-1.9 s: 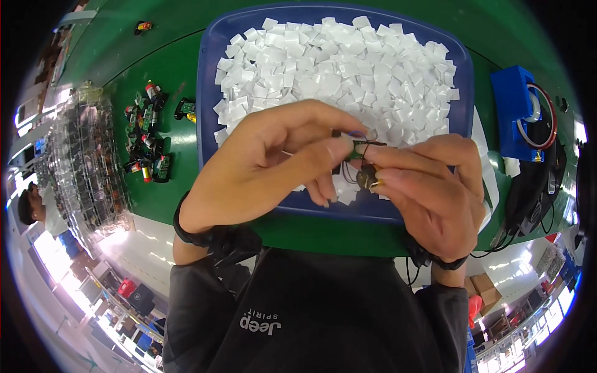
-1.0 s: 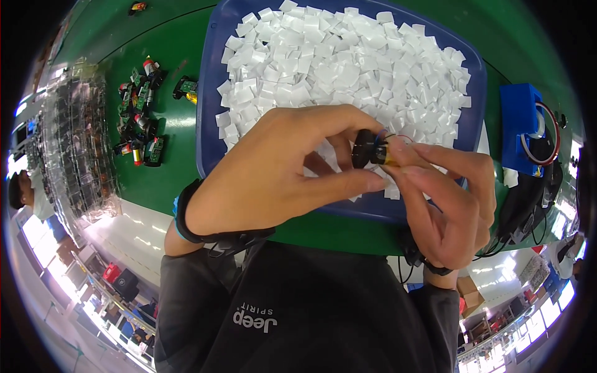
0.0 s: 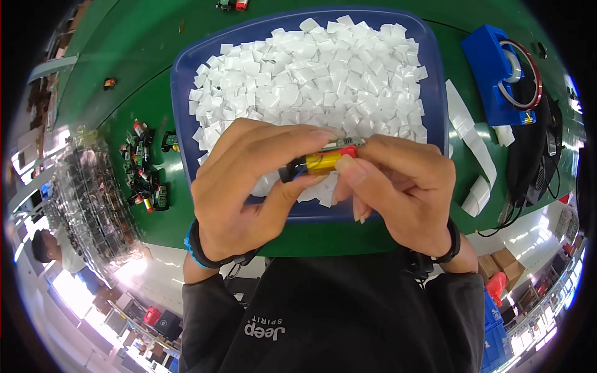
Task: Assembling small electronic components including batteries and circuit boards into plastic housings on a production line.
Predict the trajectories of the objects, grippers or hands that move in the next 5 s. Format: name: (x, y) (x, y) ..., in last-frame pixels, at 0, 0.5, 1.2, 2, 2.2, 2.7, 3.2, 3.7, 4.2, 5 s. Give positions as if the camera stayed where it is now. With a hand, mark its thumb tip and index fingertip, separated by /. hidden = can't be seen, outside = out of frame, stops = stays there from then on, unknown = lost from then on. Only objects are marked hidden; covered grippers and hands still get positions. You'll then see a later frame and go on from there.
circuit board assembly with gold and red battery: (322, 161) (170, 21) (156, 8) stops
circuit board assembly with gold and red battery: (233, 5) (233, 5) (221, 20) (320, 146) (320, 155) (325, 166) (339, 164) (327, 184) (322, 178) (327, 159)
left hand: (313, 176)/(313, 136) (188, 25)/(187, 21) (210, 33)/(208, 11) (299, 171)/(291, 139) (305, 190)/(302, 155) (310, 189)/(315, 152) (304, 176)/(312, 153) (294, 182)/(301, 172) (287, 186)/(303, 158) (305, 185)/(304, 145)
right hand: (346, 169)/(336, 160) (359, 164)/(344, 183) (361, 157)/(353, 169) (341, 169)/(345, 157) (348, 179)/(348, 168) (362, 145)/(346, 115) (350, 181)/(333, 132) (346, 200)/(335, 153) (350, 197)/(349, 153) (351, 175)/(345, 147)

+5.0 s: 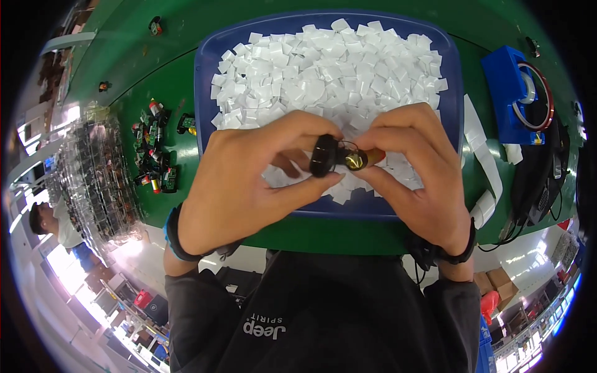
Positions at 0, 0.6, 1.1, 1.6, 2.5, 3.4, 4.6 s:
circuit board assembly with gold and red battery: (343, 157) (340, 164) (341, 143) (344, 141) (343, 144) (365, 143) (379, 130)
left hand: (321, 179)/(325, 139) (331, 182)/(337, 126) (331, 145)/(353, 114) (324, 150)/(355, 115) (349, 172)/(356, 124) (355, 165)/(356, 118) (348, 133)/(353, 132)
right hand: (367, 173)/(367, 145) (359, 199)/(365, 174) (366, 167)/(388, 165) (379, 161)/(393, 165) (386, 163)/(413, 157) (372, 161)/(369, 146) (382, 157)/(390, 150)

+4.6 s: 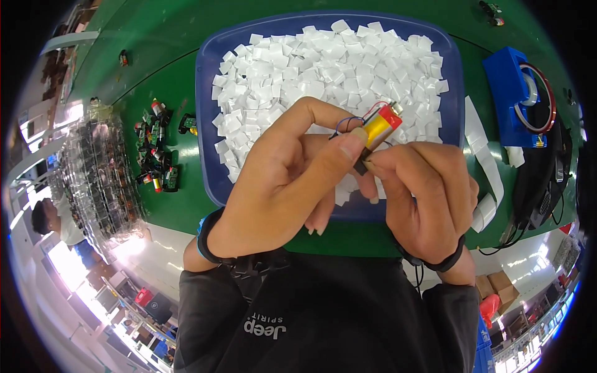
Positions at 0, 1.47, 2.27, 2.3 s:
circuit board assembly with gold and red battery: (373, 132) (147, 44) stops
circuit board assembly with gold and red battery: (188, 123) (188, 123) (310, 146) (317, 146)
left hand: (346, 135)/(352, 134) (156, 58)/(156, 39) (279, 157)/(275, 160) (284, 159)/(281, 164)
right hand: (381, 159)/(388, 152) (372, 168)/(375, 135) (341, 194)/(342, 164) (342, 191)/(343, 162)

